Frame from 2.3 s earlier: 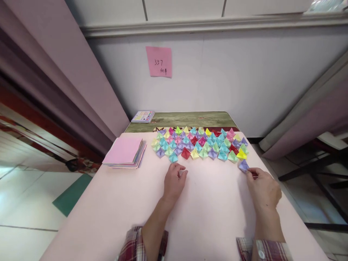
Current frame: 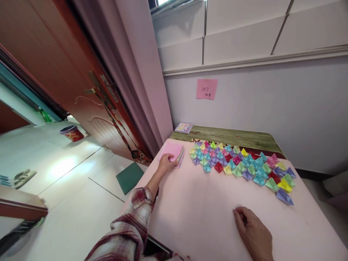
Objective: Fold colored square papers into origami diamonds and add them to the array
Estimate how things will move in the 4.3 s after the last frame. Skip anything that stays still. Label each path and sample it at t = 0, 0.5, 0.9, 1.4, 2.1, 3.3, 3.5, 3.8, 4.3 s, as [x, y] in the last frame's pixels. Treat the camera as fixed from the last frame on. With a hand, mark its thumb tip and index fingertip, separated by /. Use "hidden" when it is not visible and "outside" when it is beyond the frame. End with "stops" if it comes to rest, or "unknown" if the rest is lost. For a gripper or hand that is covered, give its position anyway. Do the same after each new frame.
pink square origami paper: [172, 150] [172, 150] [172, 149] [171, 149] [220, 192] [221, 195] [221, 194] [223, 195] [220, 193]
left hand: [178, 162]/[174, 157] [177, 161]/[173, 156] [175, 157]/[173, 155] [171, 154]/[171, 155] [209, 199]/[216, 200] [210, 196]/[207, 197] [209, 193]/[207, 194] [208, 196]/[216, 192] [214, 204]/[222, 204]
right hand: [237, 212]/[237, 213] [237, 212]/[237, 213] [237, 212]/[237, 212] [238, 210]/[237, 211] [242, 212]/[242, 199] [234, 203]/[235, 208] [232, 200]/[236, 197] [233, 200]/[238, 192] [229, 200]/[234, 205]

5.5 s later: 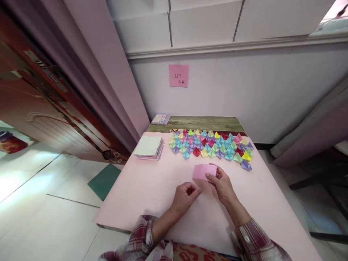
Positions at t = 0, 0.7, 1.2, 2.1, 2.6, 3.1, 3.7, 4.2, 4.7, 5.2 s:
pink square origami paper: [204, 172] [194, 175] [196, 174] [201, 178] [204, 183] [202, 183] [206, 187] [201, 185] [202, 189] [203, 189]
left hand: [200, 189]/[197, 193] [195, 171]/[195, 172] [202, 178]/[204, 177] [202, 179]/[203, 181] [204, 186]/[203, 181] [202, 187]/[198, 165] [202, 185]/[201, 188] [196, 179]/[199, 183] [196, 182]/[199, 187] [200, 182]/[197, 189]
right hand: [207, 173]/[210, 164] [213, 187]/[207, 174] [210, 186]/[210, 184] [202, 183]/[201, 186] [207, 178]/[206, 179] [205, 185]/[205, 169] [208, 178]/[207, 183] [207, 179]/[201, 179] [204, 182]/[199, 182] [203, 188]/[202, 182]

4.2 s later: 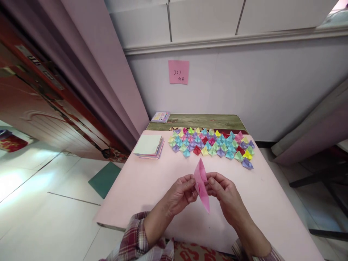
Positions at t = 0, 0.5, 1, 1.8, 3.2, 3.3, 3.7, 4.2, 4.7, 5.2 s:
pink square origami paper: [202, 185] [203, 189] [205, 189] [199, 193] [200, 188] [201, 188] [200, 183] [199, 184] [198, 185] [196, 187]
left hand: [197, 179]/[200, 183] [197, 182]/[200, 187] [201, 182]/[198, 189] [197, 178]/[198, 182] [196, 180]/[200, 177] [197, 180]/[200, 181] [201, 191]/[197, 176] [203, 196]/[197, 178] [195, 181]/[197, 181] [195, 182]/[193, 183]
right hand: [208, 179]/[202, 179] [205, 183]/[200, 182] [204, 188]/[203, 182] [207, 186]/[200, 182] [205, 180]/[205, 177] [208, 180]/[204, 179] [206, 191]/[204, 177] [207, 185]/[205, 178] [207, 184]/[204, 182] [202, 189]/[203, 186]

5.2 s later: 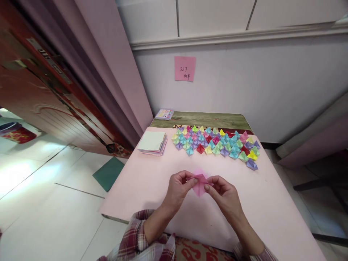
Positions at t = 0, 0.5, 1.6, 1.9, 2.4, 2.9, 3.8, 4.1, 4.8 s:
pink square origami paper: [200, 184] [202, 185] [203, 179] [204, 187] [203, 187] [205, 185] [204, 190] [201, 187] [197, 184]
left hand: [199, 180]/[197, 180] [201, 183]/[198, 180] [200, 178]/[197, 178] [203, 184]/[198, 174] [206, 187]/[204, 190] [206, 187]/[202, 189] [203, 183]/[206, 189] [205, 185]/[204, 185] [196, 188]/[201, 185]

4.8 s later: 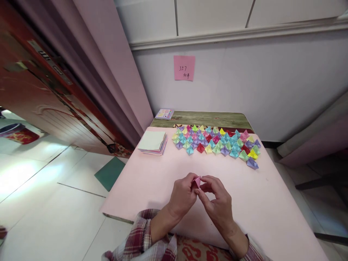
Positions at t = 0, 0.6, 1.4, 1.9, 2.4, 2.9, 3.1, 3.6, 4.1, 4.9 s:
pink square origami paper: [196, 183] [201, 183] [204, 183] [203, 185] [200, 186] [202, 188] [204, 188] [202, 186] [202, 187] [204, 181]
left hand: [196, 186]/[201, 184] [204, 185]/[203, 176] [204, 185]/[203, 184] [203, 182]/[199, 176] [200, 178]/[197, 183] [202, 182]/[199, 185] [204, 184]/[200, 187] [204, 183]/[199, 186] [206, 186]/[201, 192] [203, 183]/[200, 182]
right hand: [200, 189]/[200, 179] [212, 188]/[206, 181] [209, 185]/[208, 184] [206, 183]/[207, 179] [202, 187]/[202, 184] [203, 187]/[202, 187] [204, 188]/[202, 187] [203, 184]/[202, 189] [205, 184]/[203, 186] [209, 181]/[207, 186]

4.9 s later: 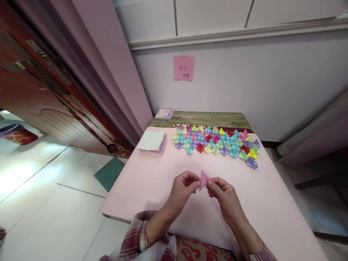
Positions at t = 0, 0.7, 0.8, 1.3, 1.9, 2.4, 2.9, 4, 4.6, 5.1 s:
pink square origami paper: [203, 181] [200, 179] [200, 180] [202, 186] [200, 183] [201, 183] [202, 183] [202, 188] [196, 176] [196, 175]
left hand: [203, 183]/[199, 182] [202, 179]/[202, 185] [201, 178]/[201, 185] [206, 187]/[201, 188] [204, 187]/[202, 189] [203, 186]/[203, 186] [204, 185]/[203, 187] [204, 186]/[202, 189] [181, 175]/[181, 174] [196, 177]/[198, 177]
right hand: [209, 181]/[207, 186] [205, 185]/[203, 186] [204, 185]/[203, 187] [205, 185]/[205, 188] [206, 188]/[200, 185] [205, 188]/[202, 187] [204, 186]/[203, 179] [203, 188]/[202, 194] [215, 183]/[213, 184] [209, 182]/[208, 181]

